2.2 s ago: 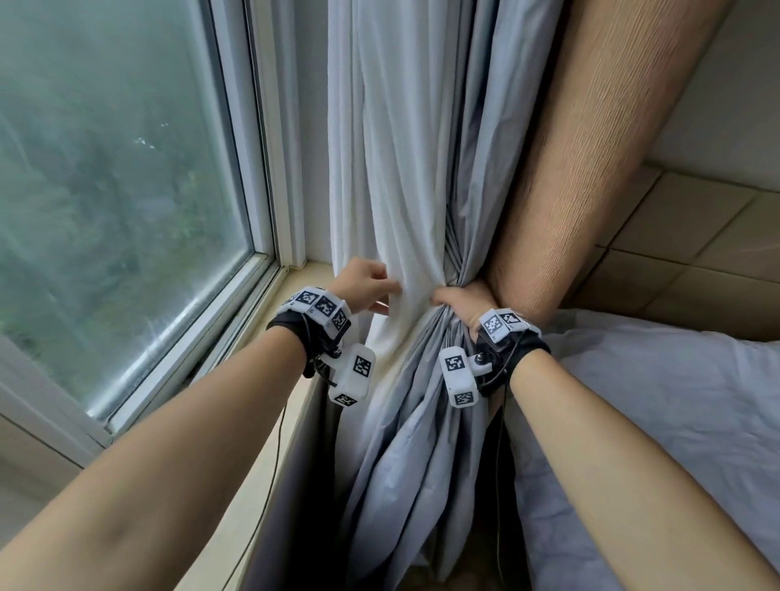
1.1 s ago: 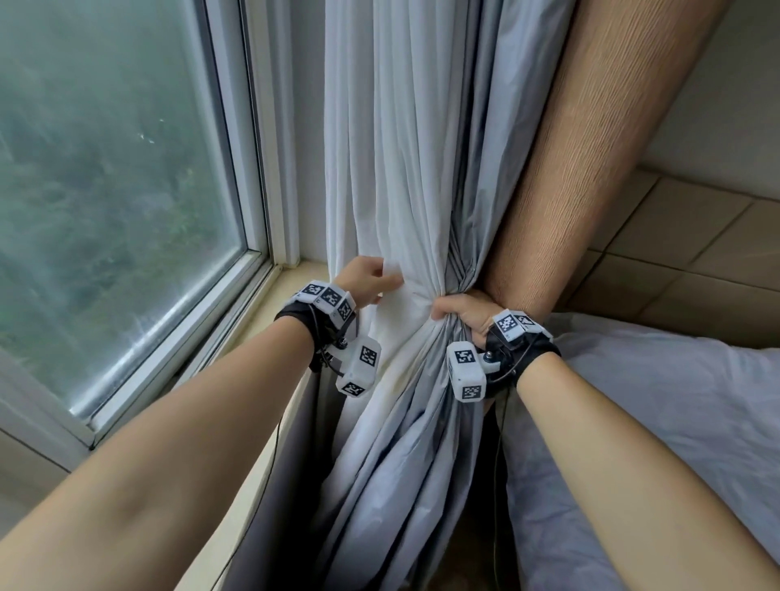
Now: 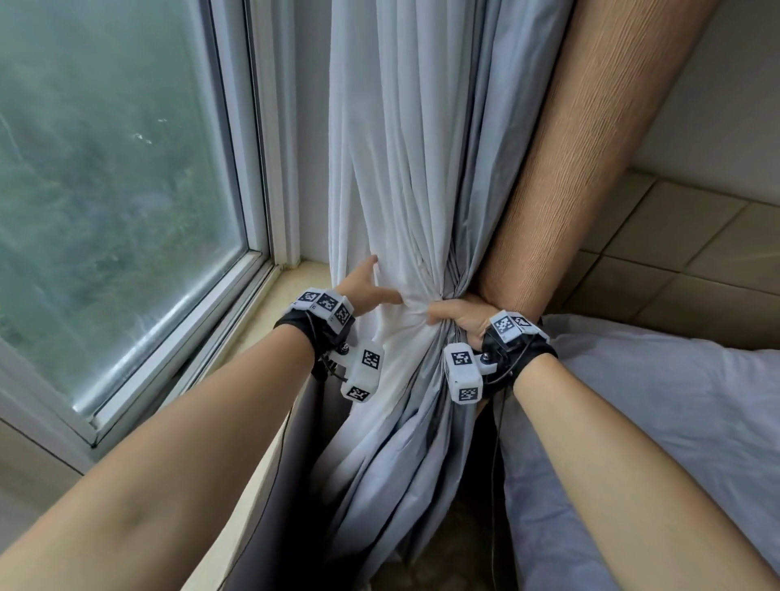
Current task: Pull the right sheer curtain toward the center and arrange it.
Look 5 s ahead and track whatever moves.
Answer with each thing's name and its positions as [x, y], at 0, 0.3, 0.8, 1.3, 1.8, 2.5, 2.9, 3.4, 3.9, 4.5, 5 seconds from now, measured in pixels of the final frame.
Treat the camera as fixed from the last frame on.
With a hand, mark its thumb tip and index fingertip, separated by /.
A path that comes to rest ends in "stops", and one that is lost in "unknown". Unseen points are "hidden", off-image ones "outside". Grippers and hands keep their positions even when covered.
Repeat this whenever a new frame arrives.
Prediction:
white sheer curtain: [420, 256] [422, 256] [402, 255] [412, 256] [407, 254] [401, 255] [416, 259] [405, 257] [400, 256] [416, 261] [401, 259]
left hand: [411, 299]/[382, 265] [401, 295]/[389, 295] [396, 297]/[401, 308] [397, 290]/[375, 257] [384, 286]/[384, 290] [383, 281]/[392, 286] [403, 297]/[386, 264] [375, 287]/[374, 289] [402, 278]/[410, 303] [404, 303]/[403, 308] [390, 294]/[400, 304]
right hand: [423, 323]/[418, 320] [423, 312]/[424, 308] [383, 313]/[391, 296] [417, 328]/[409, 316] [415, 304]/[423, 299] [398, 317]/[403, 304] [427, 325]/[416, 323] [408, 307]/[415, 301] [386, 318]/[392, 299] [424, 328]/[412, 320] [400, 309]/[405, 298]

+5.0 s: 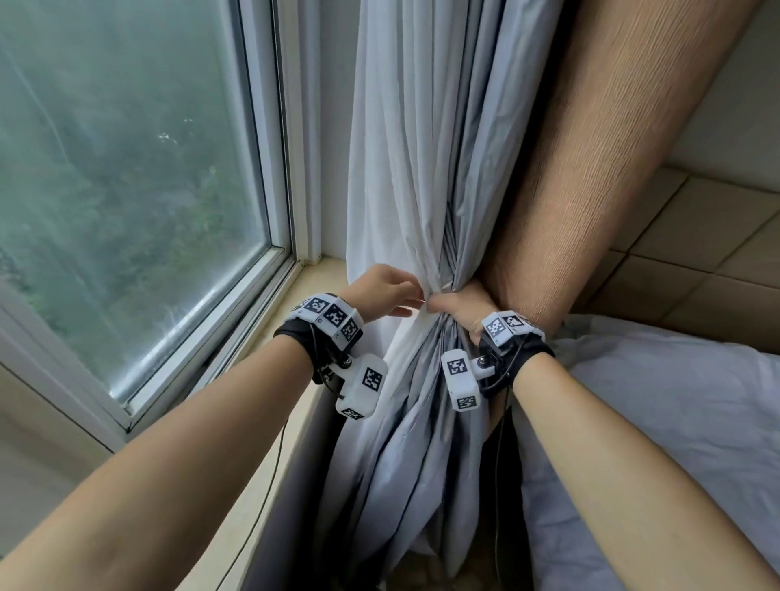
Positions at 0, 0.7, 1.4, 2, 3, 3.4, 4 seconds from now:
white sheer curtain: [423, 256] [425, 259] [406, 265] [427, 273] [425, 261] [433, 265] [421, 262]
left hand: [412, 291]/[422, 301] [413, 291]/[417, 285] [384, 295]/[392, 306] [394, 277]/[382, 269] [410, 262]/[425, 292] [416, 283]/[404, 260] [392, 272]/[393, 290]
right hand: [422, 306]/[426, 295] [426, 332]/[417, 324] [388, 322]/[389, 310] [424, 335]/[415, 334] [404, 312]/[408, 295] [423, 333]/[417, 327] [410, 302]/[414, 291]

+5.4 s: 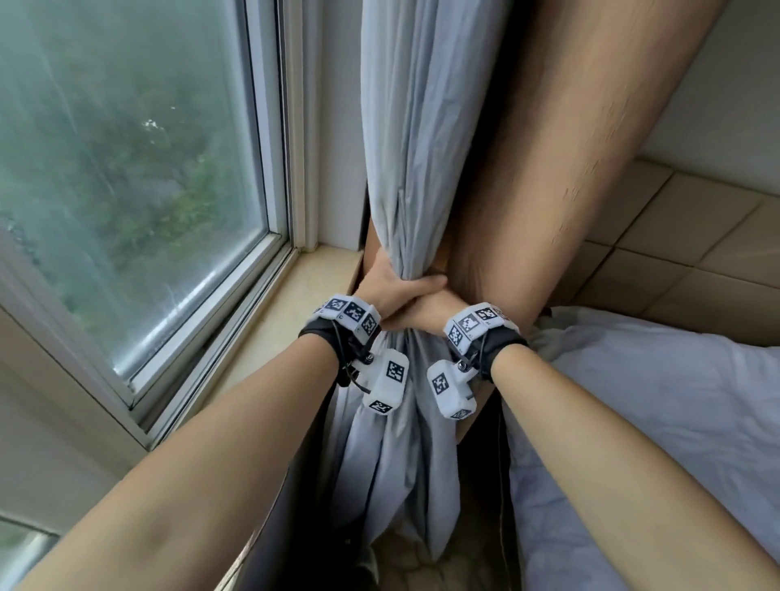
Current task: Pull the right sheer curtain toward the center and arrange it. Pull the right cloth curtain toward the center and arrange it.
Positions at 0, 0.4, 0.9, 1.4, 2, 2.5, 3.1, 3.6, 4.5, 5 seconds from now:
white sheer curtain: [411, 244] [385, 254] [376, 259] [400, 258] [415, 266] [417, 269] [414, 271] [389, 260] [396, 270] [395, 271]
brown cloth curtain: [536, 213] [518, 250] [521, 256] [609, 284] [614, 288] [604, 281] [580, 279] [564, 276] [586, 286] [584, 288]
left hand: [446, 279]/[419, 251] [406, 293]/[395, 267] [403, 296]/[374, 263] [426, 287]/[397, 262] [440, 295]/[413, 261] [442, 302]/[416, 265] [461, 296]/[425, 263] [423, 290]/[406, 265] [428, 303]/[413, 276] [431, 306]/[416, 274]
right hand: [381, 323]/[399, 273] [452, 320]/[427, 289] [470, 298]/[476, 299] [556, 317]/[552, 260] [519, 309]/[513, 305] [488, 319]/[488, 276] [456, 333]/[436, 296] [480, 287]/[509, 253] [479, 299]/[462, 284] [473, 292]/[473, 280]

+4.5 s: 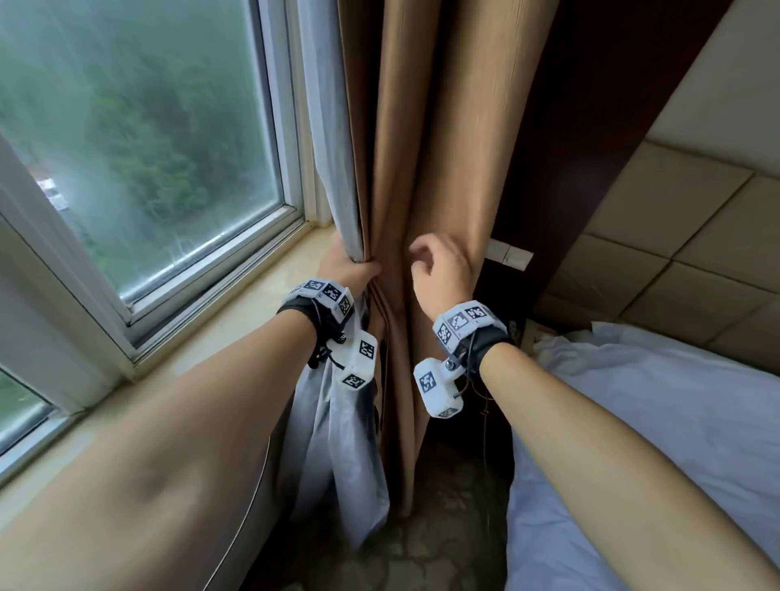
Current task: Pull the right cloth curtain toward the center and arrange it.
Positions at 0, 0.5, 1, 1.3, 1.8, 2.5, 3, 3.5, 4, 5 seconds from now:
white sheer curtain: [350, 234] [346, 234] [344, 229] [342, 227] [338, 228] [346, 235] [357, 233] [397, 417] [387, 414] [342, 412]
brown cloth curtain: [414, 225] [409, 227] [398, 217] [401, 219] [391, 218] [406, 214] [421, 211] [431, 210] [432, 202] [413, 205]
left hand: [377, 269]/[370, 244] [375, 271]/[371, 241] [379, 263]/[368, 233] [366, 256]/[359, 227] [363, 266]/[366, 234] [381, 265]/[365, 239] [397, 260]/[380, 230] [415, 267]/[414, 241] [403, 265]/[390, 238] [379, 258]/[374, 231]
right hand: [418, 268]/[406, 252] [414, 260]/[419, 250] [385, 272]/[366, 261] [421, 250]/[453, 228] [381, 251]/[393, 223] [422, 240]/[433, 223] [420, 253]/[420, 249] [425, 259]/[400, 256] [476, 226]/[505, 196] [414, 255]/[396, 240]

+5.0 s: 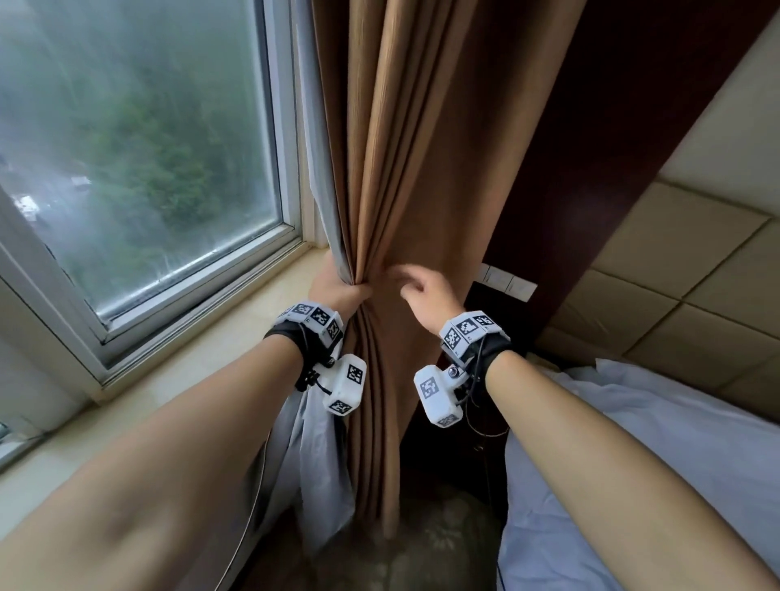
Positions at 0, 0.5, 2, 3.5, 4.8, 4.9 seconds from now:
white sheer curtain: [317, 457] [319, 443] [374, 430] [376, 409] [409, 397] [410, 397]
brown cloth curtain: [408, 238] [397, 228] [396, 224] [405, 211] [410, 211] [414, 210]
left hand: [369, 291]/[366, 262] [362, 280]/[353, 254] [379, 268]/[363, 250] [379, 256]/[361, 230] [396, 245]/[361, 228] [394, 246]/[361, 230]
right hand: [406, 290]/[388, 273] [455, 253]/[470, 242] [428, 255]/[425, 237] [409, 248]/[413, 255] [448, 211]/[454, 205] [447, 209]/[447, 210]

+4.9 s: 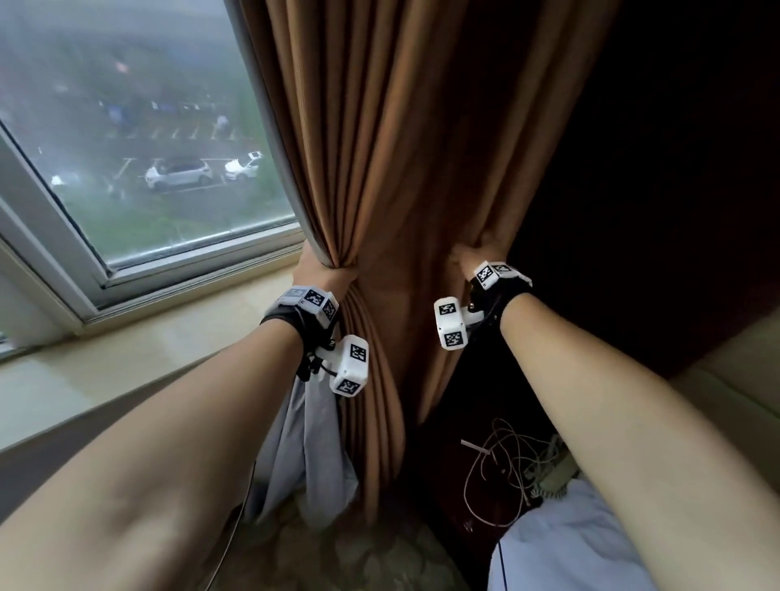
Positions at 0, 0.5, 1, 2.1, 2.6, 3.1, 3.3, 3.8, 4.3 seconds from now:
white sheer curtain: [311, 445] [308, 443] [301, 432] [310, 432] [304, 444] [328, 435] [333, 433] [328, 429] [312, 436]
brown cloth curtain: [402, 232] [399, 231] [394, 220] [399, 217] [394, 219] [408, 223] [410, 214] [391, 216] [372, 219]
left hand: [354, 268]/[333, 241] [359, 280]/[351, 247] [364, 265]/[346, 230] [364, 270]/[350, 243] [387, 272]/[371, 233] [362, 260]/[352, 245] [361, 259]/[350, 243] [370, 261]/[352, 239] [374, 288]/[373, 250]
right hand: [448, 239]/[458, 240] [378, 262]/[381, 267] [389, 272]/[369, 259] [407, 256]/[420, 267] [377, 259]/[374, 263] [455, 261]/[462, 250] [481, 225]/[516, 222] [414, 246]/[419, 246] [360, 251]/[368, 271]

